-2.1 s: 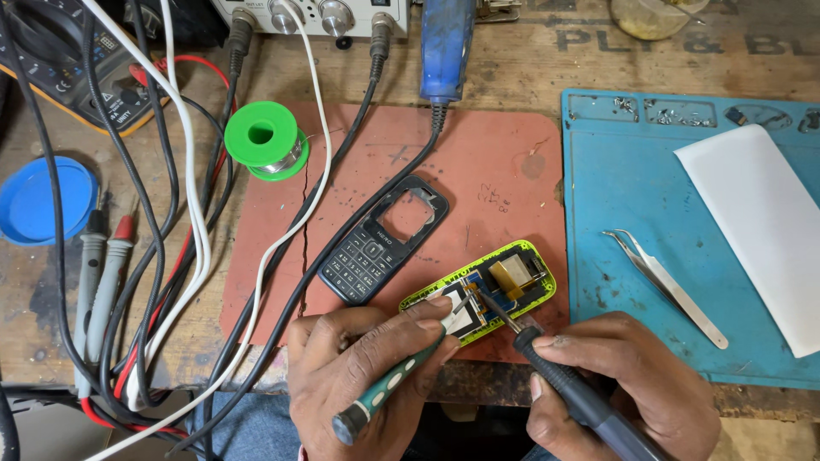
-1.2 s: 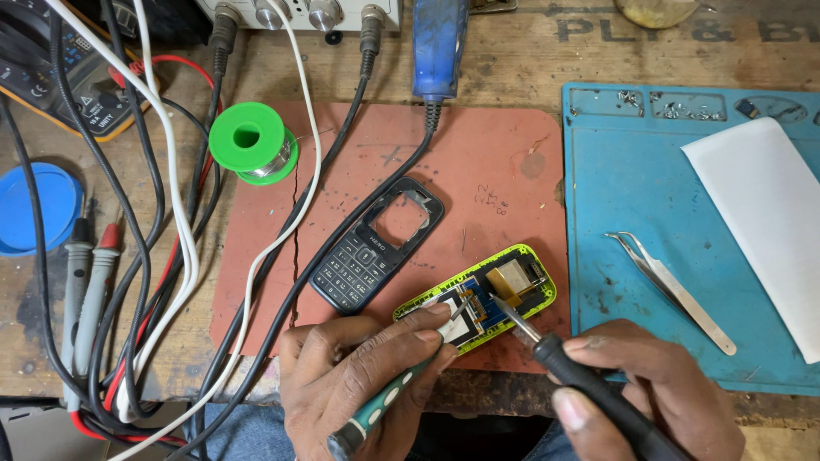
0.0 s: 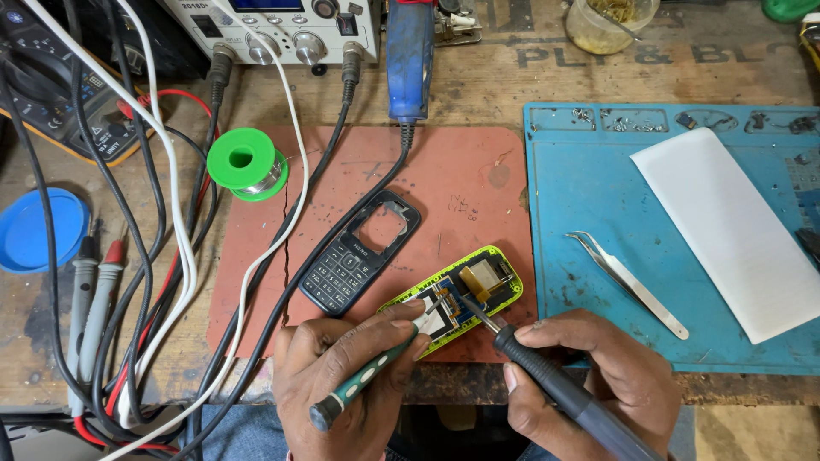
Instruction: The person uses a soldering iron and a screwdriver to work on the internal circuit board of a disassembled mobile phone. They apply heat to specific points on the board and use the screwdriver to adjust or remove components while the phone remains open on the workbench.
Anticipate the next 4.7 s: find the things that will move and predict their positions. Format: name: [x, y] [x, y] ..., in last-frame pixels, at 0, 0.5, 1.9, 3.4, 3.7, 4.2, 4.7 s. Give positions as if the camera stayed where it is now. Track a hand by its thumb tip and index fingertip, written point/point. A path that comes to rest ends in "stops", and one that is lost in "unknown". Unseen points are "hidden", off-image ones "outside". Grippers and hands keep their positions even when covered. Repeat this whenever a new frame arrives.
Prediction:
grey soldering iron: [584, 407] [603, 384] [582, 376] [587, 382] [584, 380] [582, 379] [591, 386]
right hand: [514, 383]/[533, 333] [515, 372]/[535, 320] [506, 364]/[522, 310] [507, 366]/[523, 313] [508, 366]/[522, 313] [503, 360]/[519, 309] [507, 370]/[523, 319]

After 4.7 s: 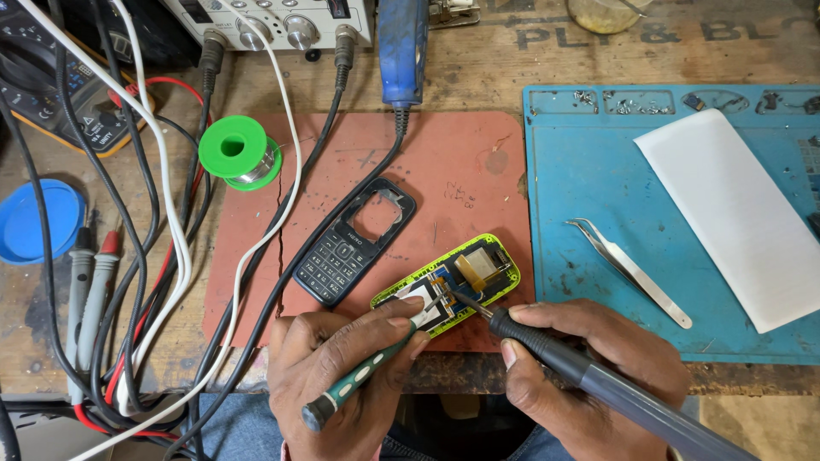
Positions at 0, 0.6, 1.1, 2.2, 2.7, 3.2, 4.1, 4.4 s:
grey soldering iron: [592, 376] [597, 384] [644, 409] [693, 390] [690, 396] [789, 80] outside [809, 235]
green and white screwdriver: [361, 373] [361, 382] [360, 382] [357, 364] [360, 350] stops
thin metal flux applicator strip: [633, 8] [633, 8] [633, 8] [633, 8] [633, 8] [633, 8] outside [716, 186]
left hand: [422, 332]/[395, 322] [427, 345]/[398, 330] [427, 345]/[395, 331] [419, 334]/[389, 318] [418, 328]/[395, 310] [415, 326]/[394, 307] [417, 320]/[395, 307] [420, 316]/[396, 307]
right hand: [507, 360]/[524, 308] [513, 366]/[531, 320] [557, 360]/[569, 335] [624, 338]/[610, 328] [632, 330]/[634, 319] [686, 54]/[746, 9] [770, 33]/[782, 21] [798, 237]/[788, 234]

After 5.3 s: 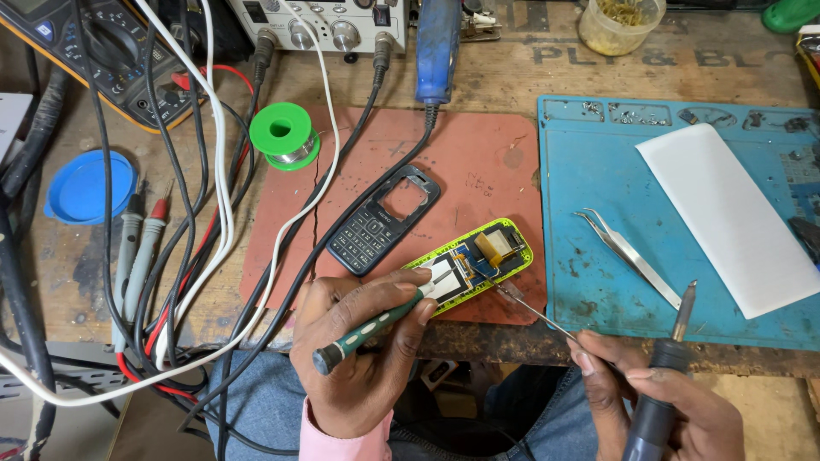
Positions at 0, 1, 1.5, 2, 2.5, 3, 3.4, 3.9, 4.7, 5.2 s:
grey soldering iron: [656, 403] [614, 416] [606, 422] [602, 426] [614, 428] [621, 434] [604, 427] [612, 428] [784, 380] [707, 59]
thin metal flux applicator strip: [545, 319] [527, 323] [525, 323] [520, 323] [538, 337] [533, 337] [520, 325] [524, 327] [783, 110] hidden
right hand: [600, 369]/[644, 360] [585, 423]/[597, 383] [579, 429]/[582, 379] [582, 417]/[580, 380] [604, 394]/[589, 378] [597, 408]/[576, 373] [579, 426]/[577, 386] [581, 426]/[586, 386] [661, 222]/[657, 202] [691, 63]/[702, 48]

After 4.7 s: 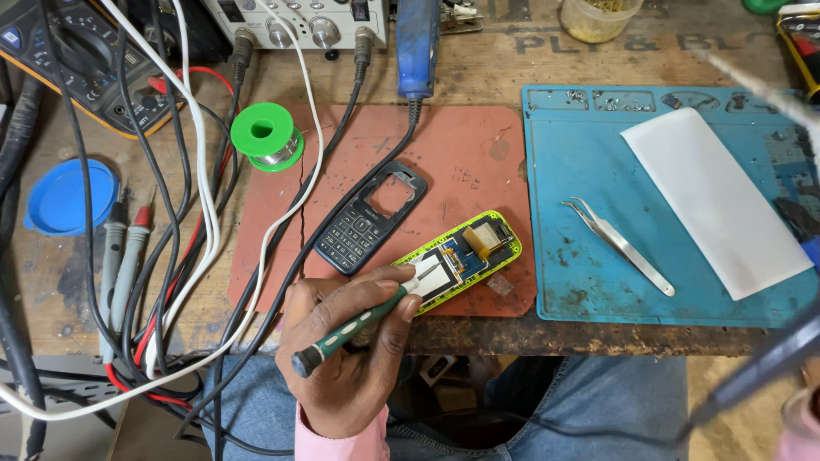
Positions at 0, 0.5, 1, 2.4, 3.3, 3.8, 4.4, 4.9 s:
grey soldering iron: [775, 359] [691, 43] [636, 380] [581, 358] [594, 348] [598, 350] [597, 348] [602, 354]
green and white screwdriver: [352, 327] [360, 319] [379, 336] [379, 338] [381, 343] [375, 348] stops
left hand: [412, 297]/[389, 284] [415, 292]/[391, 277] [432, 304]/[410, 289] [434, 309]/[408, 293] stops
right hand: [650, 208]/[646, 188] [675, 47]/[685, 32] [561, 349]/[580, 301] [510, 344]/[523, 289] [515, 329]/[532, 281] [522, 329]/[534, 284] [518, 327]/[532, 282] [521, 335]/[535, 286]

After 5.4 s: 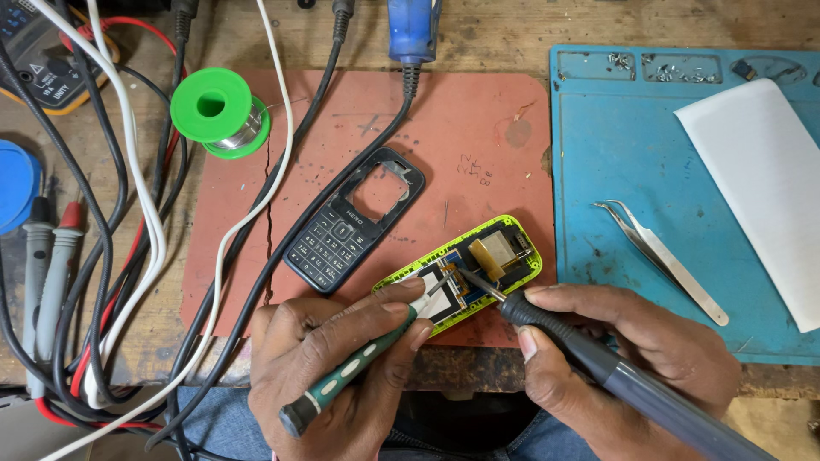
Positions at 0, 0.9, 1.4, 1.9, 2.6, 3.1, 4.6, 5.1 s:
grey soldering iron: [620, 379] [656, 349] [643, 316] [644, 320] [652, 331] [663, 345] [650, 339] [647, 335]
green and white screwdriver: [352, 366] [349, 365] [350, 368] [349, 368] [351, 378] [352, 391] [352, 383] [351, 378]
left hand: [422, 320]/[393, 310] [420, 320]/[390, 309] [424, 322]/[394, 311] [422, 321]/[392, 310] [427, 332]/[396, 318] [429, 345]/[401, 328] [429, 333]/[398, 319] [428, 324]/[394, 311]
right hand: [525, 350]/[543, 295] [551, 329]/[562, 281] [535, 302]/[552, 261] [535, 307]/[552, 267] [543, 321]/[558, 276] [555, 332]/[566, 290] [544, 326]/[560, 278] [542, 320]/[559, 276]

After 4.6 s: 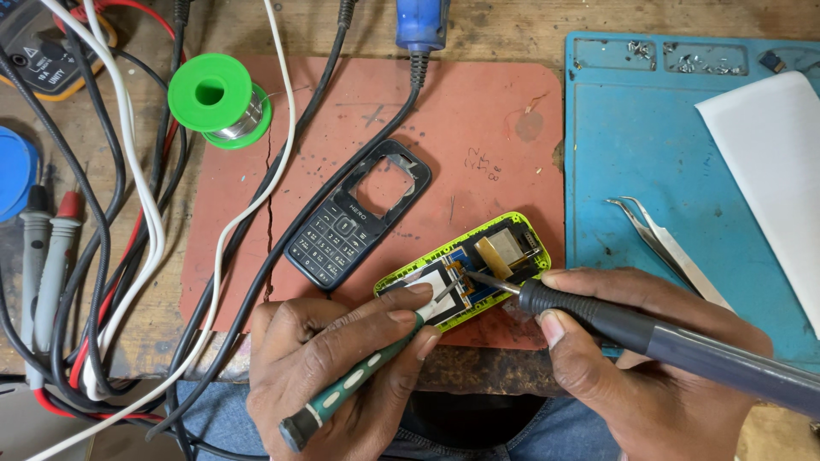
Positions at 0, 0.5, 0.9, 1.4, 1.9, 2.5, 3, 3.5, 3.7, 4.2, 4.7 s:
grey soldering iron: [659, 341] [656, 337] [655, 341] [656, 340] [658, 339] [653, 335] [631, 341] [642, 337] [658, 333] [663, 333] [653, 330]
green and white screwdriver: [354, 379] [352, 374] [350, 375] [352, 378] [353, 369] [355, 369] [343, 347] [338, 338] [351, 335] stops
left hand: [432, 329]/[401, 316] [431, 321]/[397, 307] [426, 320]/[396, 309] [433, 326]/[398, 313] [430, 316]/[396, 306] [429, 318]/[395, 308] [402, 310]/[381, 301] [400, 305]/[379, 296] [409, 308]/[385, 293] [419, 313]/[392, 296] [417, 302]/[391, 286]
right hand: [550, 324]/[567, 277] [547, 319]/[566, 274] [549, 320]/[568, 274] [551, 323]/[566, 275] [548, 316]/[569, 269] [543, 315]/[568, 268] [500, 308]/[514, 273] [505, 308]/[515, 268] [513, 302]/[526, 268] [521, 302]/[535, 267] [513, 298]/[526, 258]

